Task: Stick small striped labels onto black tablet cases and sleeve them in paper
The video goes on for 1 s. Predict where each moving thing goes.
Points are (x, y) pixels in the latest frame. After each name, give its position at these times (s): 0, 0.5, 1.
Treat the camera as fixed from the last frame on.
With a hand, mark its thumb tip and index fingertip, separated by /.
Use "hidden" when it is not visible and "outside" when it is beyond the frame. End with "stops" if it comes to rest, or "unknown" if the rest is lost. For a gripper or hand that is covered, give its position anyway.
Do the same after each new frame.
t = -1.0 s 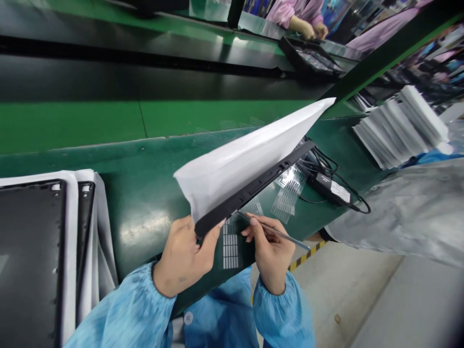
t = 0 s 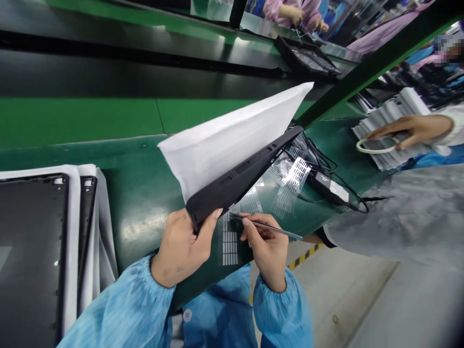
metal tweezers: (268, 227) (269, 225) (281, 236)
black tablet case with white paper: (241, 164) (238, 161) (201, 159)
left hand: (217, 214)/(221, 209) (219, 215)/(218, 214) (208, 204)/(208, 213)
right hand: (245, 219)/(247, 220) (247, 217)/(249, 220) (261, 226)/(265, 228)

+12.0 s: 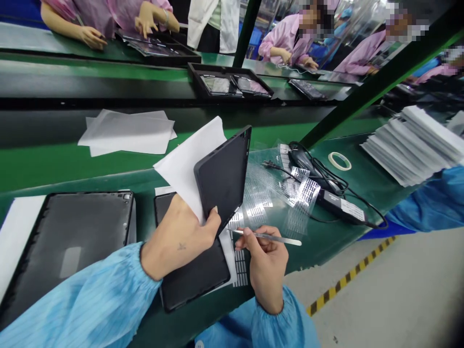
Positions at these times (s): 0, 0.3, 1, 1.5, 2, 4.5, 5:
metal tweezers: (267, 237) (262, 235) (261, 235) (258, 241) (263, 241) (293, 237) (276, 208)
black tablet case with white paper: (220, 178) (224, 176) (224, 175) (226, 179) (219, 181) (203, 243) (203, 243)
black tablet case with white paper: (76, 246) (76, 246) (76, 246) (76, 246) (76, 246) hidden (228, 169)
left hand: (216, 205)/(213, 213) (212, 206)/(213, 216) (211, 205)/(215, 212) (213, 209)/(215, 213) (215, 203)/(215, 202) unknown
right hand: (248, 228)/(257, 233) (242, 226)/(251, 232) (239, 228)/(248, 235) (237, 230)/(245, 236) (244, 232)/(250, 237) (283, 232)/(281, 232) (262, 205)/(257, 210)

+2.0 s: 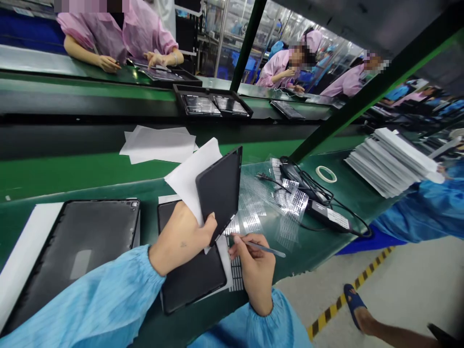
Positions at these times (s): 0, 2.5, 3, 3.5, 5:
metal tweezers: (257, 246) (283, 243) (268, 217) (267, 217) (272, 215)
black tablet case with white paper: (218, 191) (203, 249) stops
black tablet case with white paper: (83, 253) hidden (225, 181) hidden hidden
right hand: (239, 238)/(245, 244) (274, 239)/(273, 239) (255, 214)/(251, 219) (256, 214)/(255, 220) (254, 208)/(259, 212)

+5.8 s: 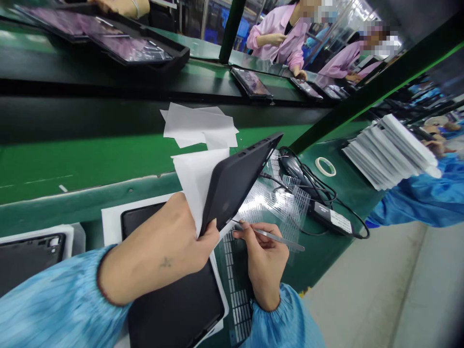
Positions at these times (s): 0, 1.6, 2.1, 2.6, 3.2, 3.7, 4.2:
metal tweezers: (270, 235) (271, 244) (272, 245) (290, 261) (263, 260) stops
black tablet case with white paper: (233, 186) hidden (239, 187) (243, 182) (251, 182) (254, 177) (245, 183)
right hand: (246, 222)/(251, 229) (248, 239)/(255, 243) (247, 237)/(255, 241) (263, 247)/(272, 250) (234, 247)/(243, 250) (233, 247)/(239, 250) (228, 249)/(236, 251)

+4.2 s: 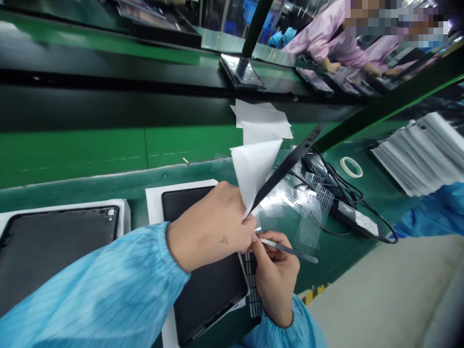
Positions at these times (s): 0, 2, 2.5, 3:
metal tweezers: (286, 249) (309, 273) (377, 276) (370, 289)
black tablet case with white paper: (277, 172) (240, 298) stops
black tablet case with white paper: (51, 251) hidden (260, 175) (281, 201)
right hand: (253, 235)/(259, 238) (292, 266)/(288, 264) (348, 258)/(354, 260) (333, 276)/(340, 276)

